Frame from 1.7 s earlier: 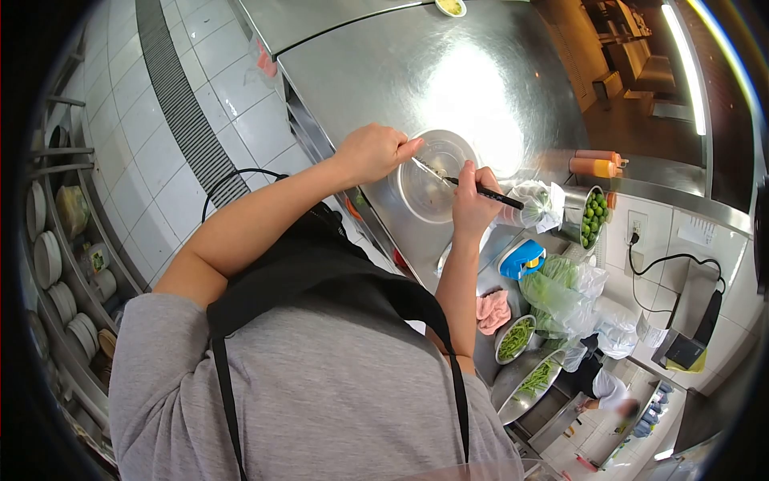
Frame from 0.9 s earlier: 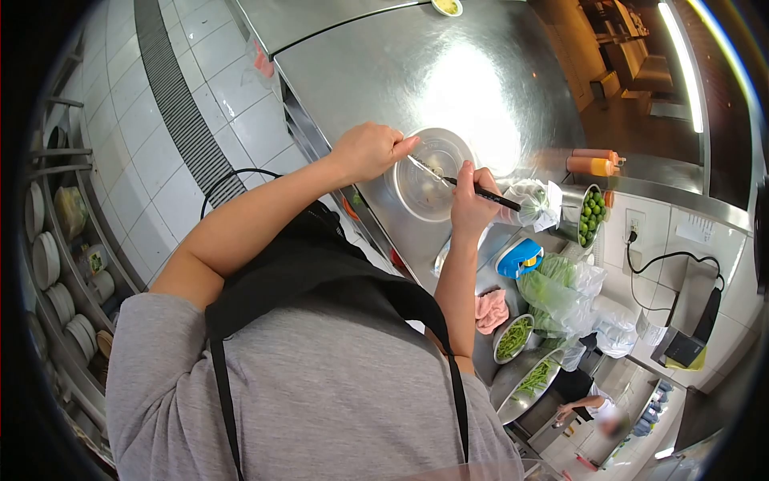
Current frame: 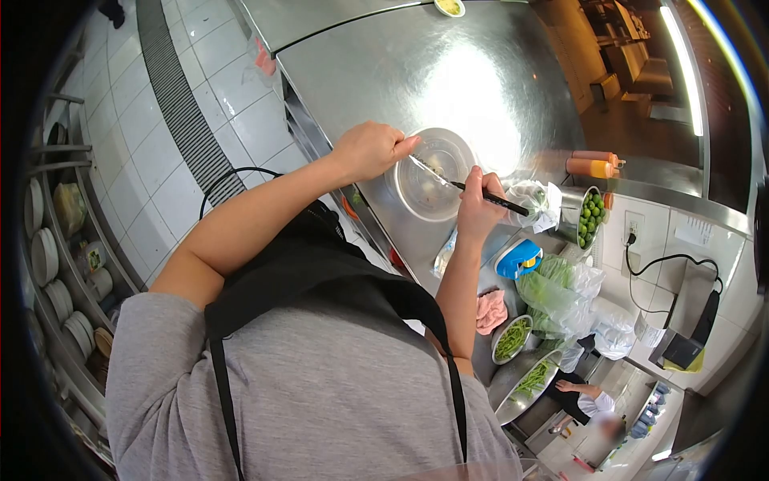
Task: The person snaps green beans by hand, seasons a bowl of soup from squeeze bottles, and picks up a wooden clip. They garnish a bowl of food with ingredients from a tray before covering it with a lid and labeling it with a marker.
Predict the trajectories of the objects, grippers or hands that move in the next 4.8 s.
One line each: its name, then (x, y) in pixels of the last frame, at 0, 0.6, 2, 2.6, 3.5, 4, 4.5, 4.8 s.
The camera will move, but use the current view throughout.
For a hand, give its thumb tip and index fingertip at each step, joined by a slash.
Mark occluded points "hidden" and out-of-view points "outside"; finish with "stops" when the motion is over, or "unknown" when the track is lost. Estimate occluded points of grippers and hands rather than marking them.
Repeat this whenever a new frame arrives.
black marker: (491, 197) (503, 204) (495, 202) (495, 201) (497, 202) (499, 203) (513, 215) (495, 217)
left hand: (418, 138)/(389, 150) (419, 139)/(389, 151) (417, 138)/(387, 151) (417, 138)/(388, 155) (417, 139)/(389, 154) (418, 138)/(388, 151) (416, 138)/(389, 141) (420, 169)/(447, 95)
right hand: (474, 165)/(472, 191) (491, 168)/(482, 181) (475, 167)/(472, 192) (475, 168)/(472, 192) (476, 170)/(473, 194) (478, 172)/(478, 197) (498, 173)/(493, 192) (512, 193)/(480, 180)

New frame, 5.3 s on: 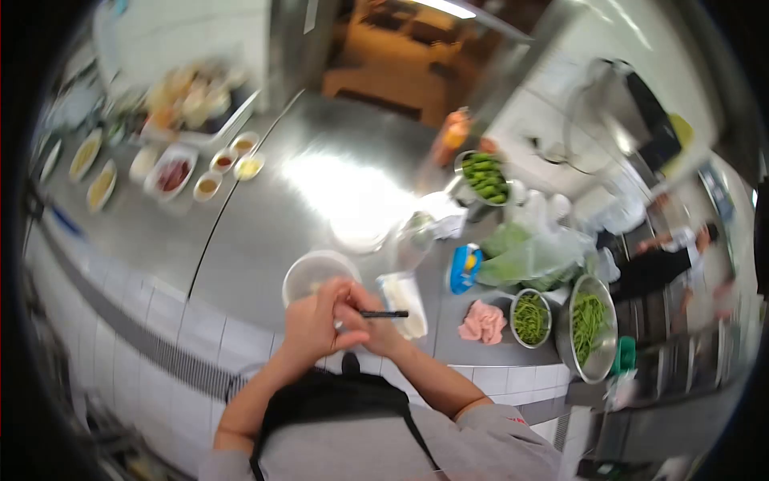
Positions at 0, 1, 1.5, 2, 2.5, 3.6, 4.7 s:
round plastic container with lid: (321, 279) (320, 290) (366, 263) stops
left hand: (371, 334)/(342, 275) (292, 313)/(293, 315) (335, 294)/(336, 291) (218, 336)/(225, 330) (121, 373)/(127, 369) (98, 242)/(103, 241) (89, 216)/(92, 224)
right hand: (344, 304)/(340, 288) (637, 134)/(642, 128) (654, 141)/(654, 133) (515, 29)/(517, 9) (159, 200)/(165, 200) outside (120, 224)/(120, 219)

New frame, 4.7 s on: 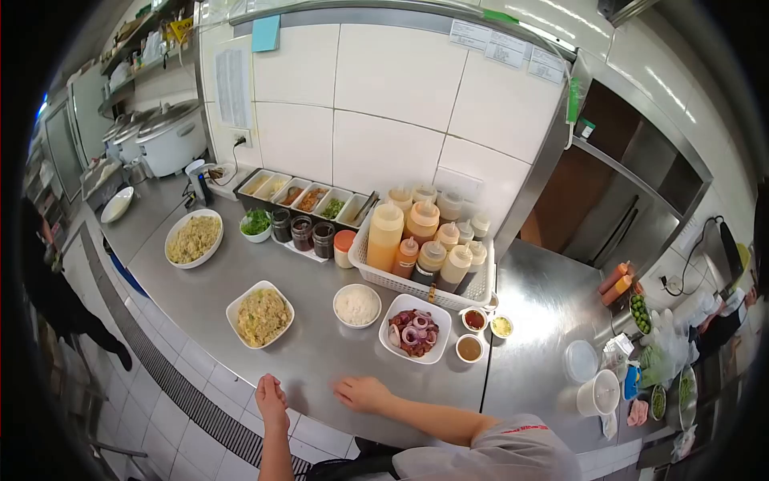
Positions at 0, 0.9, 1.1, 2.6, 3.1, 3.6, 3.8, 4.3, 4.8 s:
wooden clip: hidden hidden hidden (328, 415) (376, 390) (423, 361) (440, 349) (428, 344) (428, 344)
white square bowl of meat and onion rings: (415, 329) (415, 329) (415, 329) (415, 329) (415, 329) (407, 340) (392, 362) (384, 367) (384, 367)
left hand: (268, 371)/(276, 383) (244, 380)/(248, 374) (259, 387)/(261, 382) (319, 407)/(317, 404) (375, 339)/(373, 335) (369, 343)/(372, 331) (355, 366)/(357, 355) (335, 334)/(329, 323) (322, 309)/(331, 313)
right hand: (340, 389)/(337, 381) (330, 378)/(325, 363) (328, 379)/(323, 364) (341, 381)/(338, 373) (406, 388)/(402, 375) (432, 374)/(434, 367) (448, 347)/(453, 343) (433, 356)/(436, 348) (430, 371)/(429, 361)

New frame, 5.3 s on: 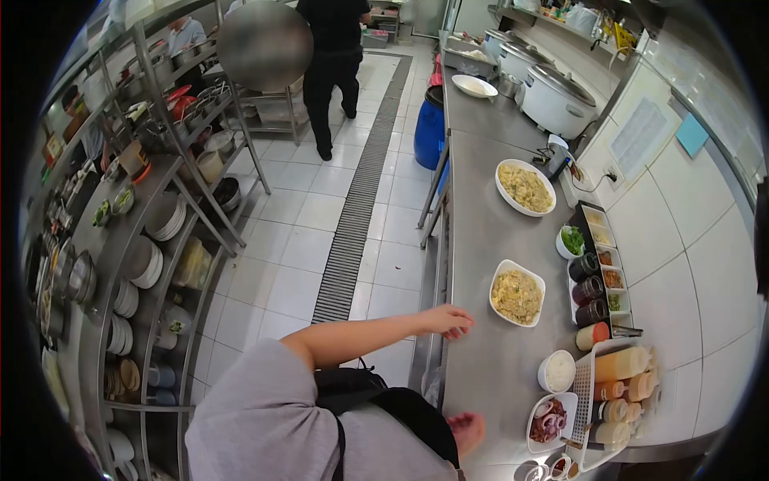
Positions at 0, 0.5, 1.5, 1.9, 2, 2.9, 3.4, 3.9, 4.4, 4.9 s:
white square bowl of fried tofu: hidden hidden (263, 41) (263, 41) (263, 41) (265, 47) (276, 39) (297, 66) (328, 96) (362, 163)
left hand: (469, 318)/(472, 321) (334, 204)/(342, 208) (262, 70)/(264, 71) (257, 49)/(259, 50) (255, 50)/(257, 50) (255, 56)/(254, 59) (268, 51)/(266, 53) (310, 58)/(299, 64) (330, 87)/(313, 91) (374, 164)/(358, 175)
right hand: (484, 413)/(471, 412) (401, 254)/(396, 255) (303, 54)/(302, 56) (296, 40)/(295, 43) (294, 37)/(293, 40) (270, 45)/(269, 48) (285, 33)/(282, 35) (293, 60)/(293, 64) (309, 90)/(314, 95) (328, 150)/(339, 157)

